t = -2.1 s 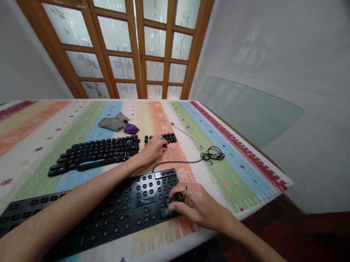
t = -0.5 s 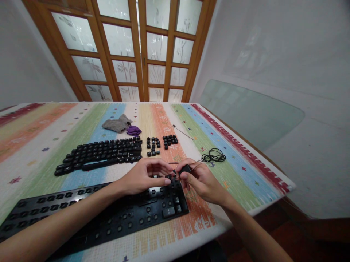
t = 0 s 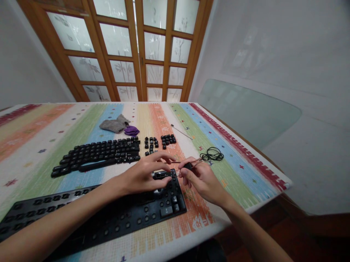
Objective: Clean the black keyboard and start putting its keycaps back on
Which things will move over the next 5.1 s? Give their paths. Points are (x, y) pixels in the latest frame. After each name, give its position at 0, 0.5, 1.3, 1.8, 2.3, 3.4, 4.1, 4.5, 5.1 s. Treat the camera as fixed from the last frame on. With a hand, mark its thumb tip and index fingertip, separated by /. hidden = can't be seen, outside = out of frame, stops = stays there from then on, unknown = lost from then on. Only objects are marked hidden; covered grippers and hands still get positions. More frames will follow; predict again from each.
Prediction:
black wire keycap puller: (188, 167) (193, 188) (186, 186) (182, 188) (187, 164) (190, 173) (197, 177) (198, 178) (198, 180)
small black keycap: (174, 199) (174, 199) (174, 199) (173, 186) (171, 173) (175, 178) hidden hidden hidden
small black keycap: (169, 173) (168, 146) stops
left hand: (170, 178)/(175, 176) (169, 148)/(169, 150) (168, 148)/(167, 149) (162, 152)/(164, 153) (170, 186)/(176, 171) (177, 181)/(176, 180) (175, 156)/(176, 159) (176, 156)/(176, 160) (171, 147)/(174, 147)
right hand: (180, 170)/(179, 171) (186, 195)/(185, 199) (179, 189)/(179, 194) (172, 195)/(174, 200) (180, 165)/(178, 174) (182, 175)/(180, 178) (189, 179)/(187, 183) (191, 179)/(188, 181) (190, 183)/(187, 184)

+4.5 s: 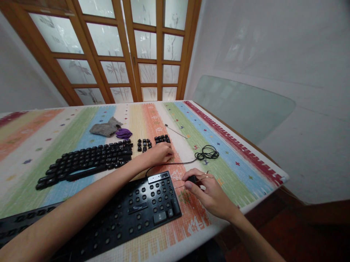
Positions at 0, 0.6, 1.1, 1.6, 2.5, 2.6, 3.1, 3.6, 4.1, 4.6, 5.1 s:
black wire keycap puller: (192, 180) (192, 182) (195, 189) (180, 209) (184, 179) (183, 180) (186, 179) (186, 183) (190, 191) (192, 195) (188, 202)
small black keycap: (170, 213) (170, 213) (170, 213) (170, 213) (167, 190) (168, 191) (167, 188) (166, 152) stops
left hand: (171, 157)/(171, 162) (166, 147)/(169, 148) (166, 149)/(167, 151) (161, 180)/(163, 177) (173, 200)/(173, 179) (172, 203)/(172, 177) (171, 197)/(174, 190) (167, 154)/(167, 154) (170, 150)/(169, 153) (163, 163)/(165, 165) (160, 226)/(159, 216)
right hand: (184, 182)/(182, 184) (184, 186)/(181, 187) (187, 193)/(184, 195) (172, 220)/(172, 216) (179, 182)/(176, 183) (180, 184)/(176, 184) (180, 182)/(177, 183) (179, 187)/(177, 189) (182, 197)/(180, 198) (182, 202)/(184, 205) (181, 202)/(182, 213)

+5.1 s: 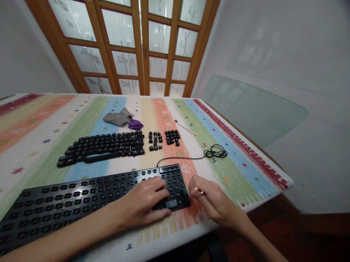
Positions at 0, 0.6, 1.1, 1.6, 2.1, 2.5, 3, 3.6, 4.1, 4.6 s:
black wire keycap puller: (199, 192) (179, 214) (176, 214) (182, 200) (194, 188) (195, 195) (196, 197) (195, 201) (189, 209) (187, 207)
wide black keycap: (172, 204) hidden hidden (168, 186) (172, 146) (173, 145) (172, 145) (173, 144) hidden hidden
left hand: (170, 211)/(169, 203) (170, 206)/(167, 209) (169, 208)/(168, 208) (167, 189)/(168, 188) (172, 148)/(168, 149) (171, 148)/(169, 147) (171, 147)/(169, 147) (170, 145)/(168, 147) (171, 146)/(168, 147) (169, 149)/(166, 152)
right hand: (193, 192)/(193, 202) (177, 206)/(180, 204) (172, 214)/(177, 203) (175, 191)/(179, 185) (190, 182)/(189, 183) (189, 208)/(185, 187) (188, 208)/(182, 187) (187, 206)/(184, 193) (186, 208)/(188, 196) (183, 214)/(186, 193)

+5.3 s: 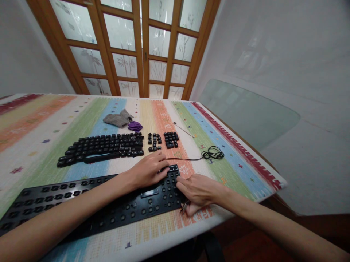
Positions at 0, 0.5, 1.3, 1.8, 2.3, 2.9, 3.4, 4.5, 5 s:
black wire keycap puller: (184, 207) (192, 204) (182, 207) (183, 208) (181, 206) (184, 202) (196, 183) (184, 147) (185, 147)
long black keycap: hidden (184, 194) (184, 198) (184, 198) (183, 197) (186, 196) (188, 175) (179, 145) (178, 143)
left hand: (169, 169)/(167, 171) (178, 190)/(183, 188) (182, 190)/(183, 196) (180, 188)/(178, 195) (180, 186)/(177, 195) (182, 190)/(184, 195) (177, 172)/(179, 165) unknown
right hand: (182, 208)/(182, 192) (183, 206)/(185, 192) (184, 208)/(184, 198) (185, 208)/(183, 199) (185, 207)/(183, 195) (188, 202)/(184, 196) (192, 182)/(195, 187) (181, 148)/(183, 148) (182, 148)/(182, 148)

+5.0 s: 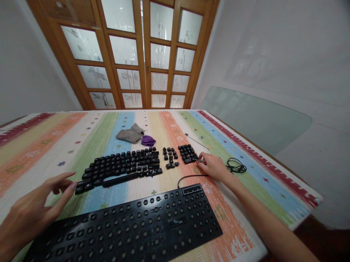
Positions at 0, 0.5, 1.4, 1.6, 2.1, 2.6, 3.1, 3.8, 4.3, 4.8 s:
black keyboard base: (131, 228) (131, 228) (137, 231) (150, 220) (150, 221) (158, 223) stops
black wire keycap puller: (203, 161) (210, 161) (202, 178) (209, 174) (214, 160) (209, 156) (202, 147) (200, 150) stops
purple cleaning brush: (148, 140) (148, 140) (148, 140) (148, 140) (148, 140) (148, 140) (148, 140) (145, 140) (155, 134) (82, 204)
right hand: (199, 162)/(199, 162) (205, 162)/(203, 161) (193, 188)/(198, 185) (199, 181)/(203, 180) (208, 163)/(207, 164) (207, 159)/(204, 154) (201, 148)/(199, 145) (143, 143)/(144, 138) (153, 138)/(153, 135) (86, 210)/(92, 203)

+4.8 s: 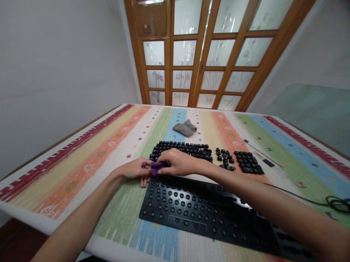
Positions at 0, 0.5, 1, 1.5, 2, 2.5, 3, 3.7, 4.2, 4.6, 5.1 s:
purple cleaning brush: (157, 167) (154, 174) (153, 173) (155, 162) (153, 172) (150, 171) (149, 171) (159, 175) (143, 192) (148, 191) (148, 186)
left hand: (155, 177)/(153, 175) (157, 175)/(153, 178) (152, 179)/(152, 177) (150, 175)/(154, 176) (151, 171)/(153, 175) (152, 169)/(151, 178) (151, 169)/(149, 179) (152, 172)/(153, 175) stops
right hand: (159, 173)/(161, 170) (156, 182)/(155, 175) (160, 174)/(161, 175) (160, 165)/(161, 166) (157, 176)/(157, 174) (156, 173)/(156, 173) (154, 172)/(154, 173) (164, 175)/(166, 175) (152, 192)/(148, 190) (153, 192)/(149, 188) (157, 186)/(155, 186)

